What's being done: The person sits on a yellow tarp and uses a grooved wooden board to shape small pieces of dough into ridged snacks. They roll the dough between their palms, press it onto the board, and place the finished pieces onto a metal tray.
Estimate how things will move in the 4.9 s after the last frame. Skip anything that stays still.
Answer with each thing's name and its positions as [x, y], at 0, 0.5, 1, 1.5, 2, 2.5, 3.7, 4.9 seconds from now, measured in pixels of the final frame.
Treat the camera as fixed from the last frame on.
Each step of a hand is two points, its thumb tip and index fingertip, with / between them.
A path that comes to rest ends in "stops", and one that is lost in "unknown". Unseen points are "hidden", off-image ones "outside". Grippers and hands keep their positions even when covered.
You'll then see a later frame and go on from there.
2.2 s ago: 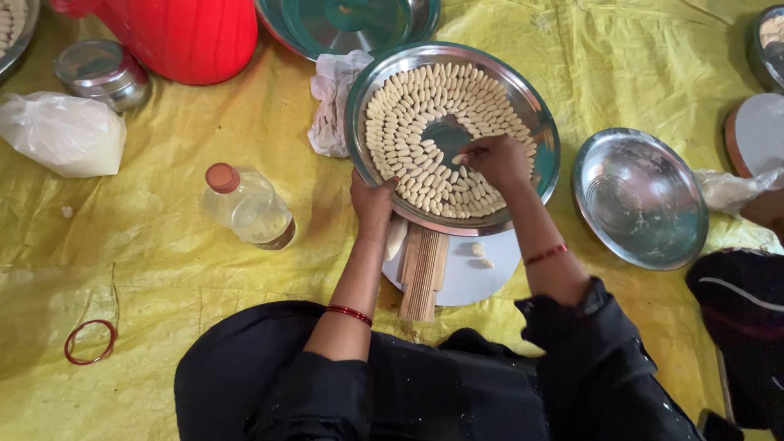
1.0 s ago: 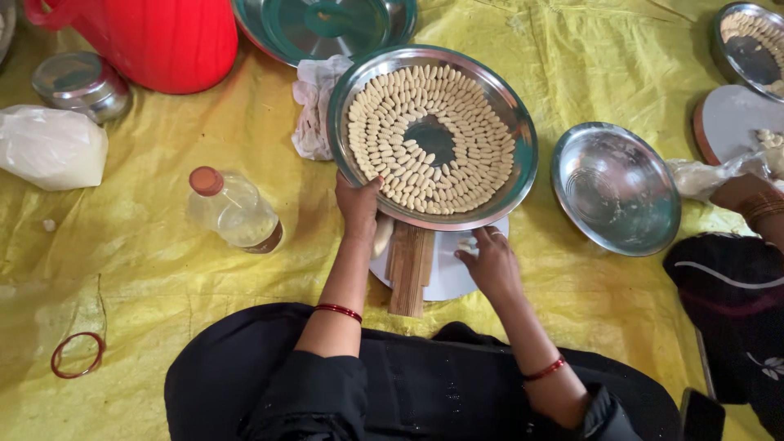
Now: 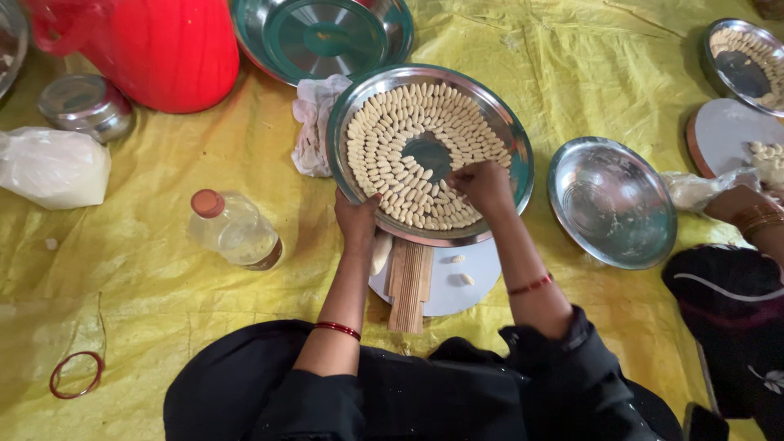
small dough piece: [457, 258] [457, 258] [457, 258] [470, 249] [444, 171] [447, 173] hidden hidden
small dough piece: [467, 279] [467, 279] [467, 279] [467, 279] [467, 279] [467, 279] [471, 182] [448, 198]
right hand: [446, 181]/[451, 177] [440, 171]/[439, 168] [467, 264]/[470, 253] [477, 249]/[474, 247] [443, 173]/[444, 167] [447, 173]/[447, 167] [475, 184]/[474, 177] [453, 209]/[450, 196]

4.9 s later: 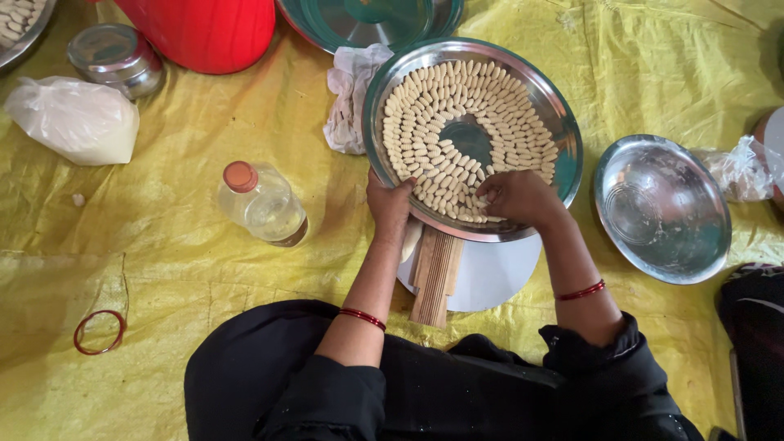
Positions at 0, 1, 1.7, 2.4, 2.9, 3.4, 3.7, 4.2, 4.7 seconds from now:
steel tray of shaped dough snacks: [472, 138] [469, 141] [469, 143] [491, 128] [514, 100] [534, 99] stops
small dough piece: [484, 196] [482, 164] hidden hidden hidden hidden hidden hidden hidden
left hand: [412, 180]/[386, 155] [410, 181]/[385, 156] [412, 182]/[388, 159] [429, 174]/[423, 165] [421, 177]/[422, 168] [428, 193]/[434, 181] [437, 406]/[444, 370] outside outside
right hand: [485, 207]/[482, 193] [482, 169]/[483, 157] [556, 170]/[578, 147] [532, 196]/[527, 193] [535, 174]/[536, 168] [447, 347]/[440, 337] [407, 402]/[396, 380] [396, 380]/[379, 373] [428, 397]/[419, 381]

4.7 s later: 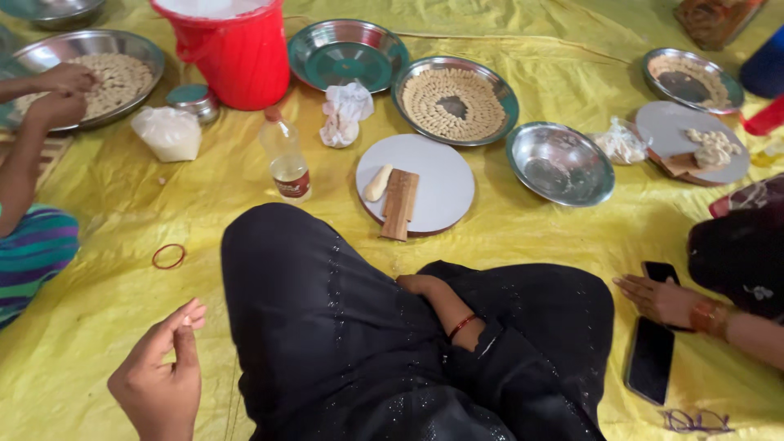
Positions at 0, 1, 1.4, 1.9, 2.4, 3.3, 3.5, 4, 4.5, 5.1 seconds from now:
grooved wooden board: [399, 202] [399, 202] [400, 201] [408, 187] [408, 194] stops
long roll of dough: [377, 183] [377, 183] [383, 177] [390, 170] [398, 175] [385, 191] [385, 192] [384, 192] [381, 180] [385, 187]
small dough piece: hidden hidden hidden hidden hidden hidden hidden [411, 171] [444, 159] hidden
left hand: [185, 314]/[187, 297] [316, 185]/[314, 174] [397, 166]/[395, 161] [391, 174]/[387, 157] [407, 139]/[416, 161] [411, 157]/[414, 170] [413, 162]/[404, 173] [411, 163]/[408, 170] [398, 145]/[399, 159] [400, 138]/[408, 160]
right hand: [386, 291]/[382, 288] [406, 256]/[403, 249] [402, 206]/[397, 196] [397, 200]/[399, 193] [419, 155]/[418, 145] [415, 159]/[408, 150] [414, 160]/[411, 155] [411, 168]/[415, 170] [441, 154]/[444, 158] [409, 164]/[405, 148]

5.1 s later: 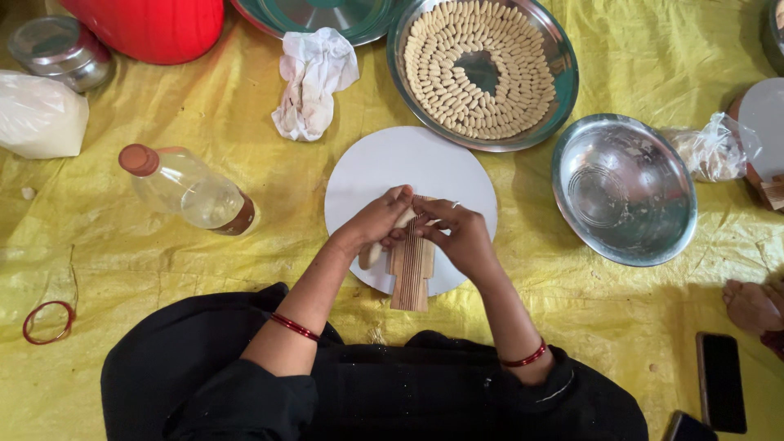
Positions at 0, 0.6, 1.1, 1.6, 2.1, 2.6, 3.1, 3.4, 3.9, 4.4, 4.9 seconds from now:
grooved wooden board: [413, 255] [413, 255] [413, 255] [413, 255] [418, 238] [429, 223] stops
long roll of dough: [381, 239] [380, 250] [380, 255] [369, 239] [369, 232] [380, 239] [377, 247] [372, 250] [381, 247] [374, 229] [379, 242]
small dough piece: hidden hidden [424, 233] [480, 202] [469, 204] stops
left hand: [410, 185]/[419, 205] [430, 208]/[418, 224] [427, 222]/[420, 237] [400, 191]/[398, 211] [395, 186]/[398, 205] [411, 191]/[418, 192] [426, 208]/[412, 230] [423, 213]/[411, 231] [419, 205]/[409, 220] [392, 168]/[410, 199] [405, 183]/[426, 220]
right hand: [420, 231]/[417, 201] [434, 215]/[432, 207] [427, 234]/[431, 233] [484, 204]/[485, 202] [378, 275]/[395, 208] [416, 219]/[414, 190] [427, 210]/[425, 202] [423, 224]/[418, 210] [436, 219]/[433, 219] [481, 196]/[487, 196] [410, 229]/[407, 206]

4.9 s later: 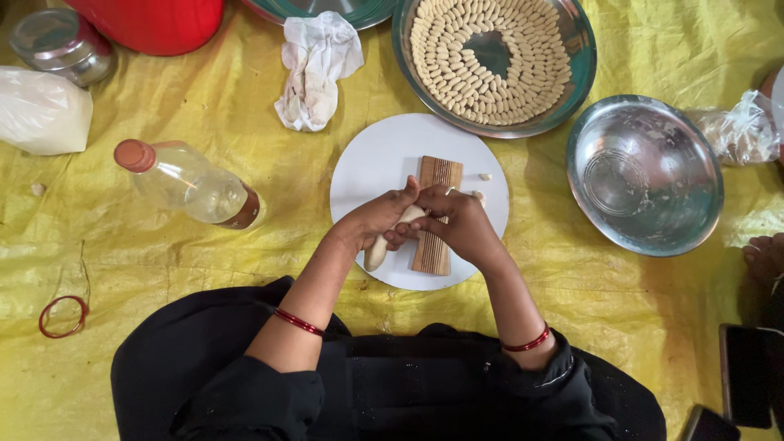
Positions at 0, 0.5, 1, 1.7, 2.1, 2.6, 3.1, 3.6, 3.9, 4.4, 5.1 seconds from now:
small dough piece: hidden hidden hidden [490, 179] [474, 180] stops
left hand: [410, 176]/[434, 214] [432, 199]/[426, 222] [430, 211]/[417, 227] [408, 182]/[406, 204] [420, 183]/[429, 204] [419, 183]/[432, 208] [438, 194]/[428, 220] [425, 207]/[424, 220] [413, 188]/[415, 203] [409, 180]/[416, 197] [431, 201]/[445, 192]
right hand: [416, 223]/[414, 200] [437, 205]/[428, 190] [435, 217]/[433, 214] [501, 185]/[493, 170] [499, 182]/[482, 163] [422, 220]/[418, 201] [435, 202]/[436, 187] [438, 212]/[436, 211] [460, 206]/[456, 209] [485, 182]/[495, 183] [425, 217]/[424, 202]

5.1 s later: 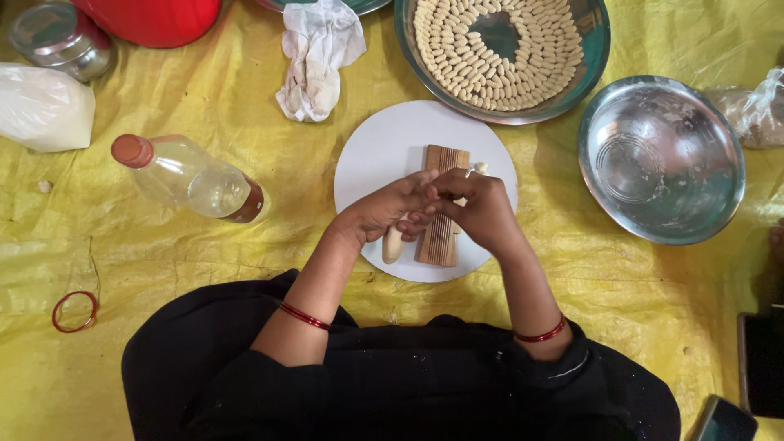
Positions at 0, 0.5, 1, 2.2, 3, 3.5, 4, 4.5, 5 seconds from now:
long roll of dough: [394, 233] [397, 230] [389, 230] [395, 227] [389, 229] [383, 234] [385, 216] [391, 211] [395, 221]
small dough piece: hidden hidden hidden hidden hidden hidden [507, 177] [491, 170] [493, 170]
left hand: [436, 188]/[450, 179] [435, 182]/[442, 200] [431, 194]/[430, 209] [433, 188]/[440, 165] [435, 180]/[431, 203] [435, 192]/[419, 212] [415, 159]/[405, 180] [418, 163]/[423, 187] [414, 156]/[429, 181]
right hand: [430, 205]/[429, 189] [437, 186]/[432, 177] [440, 196]/[442, 197] [431, 212]/[421, 180] [432, 187]/[430, 176] [435, 197]/[434, 191] [510, 174]/[501, 179] [504, 170]/[497, 165] [498, 170]/[486, 157]

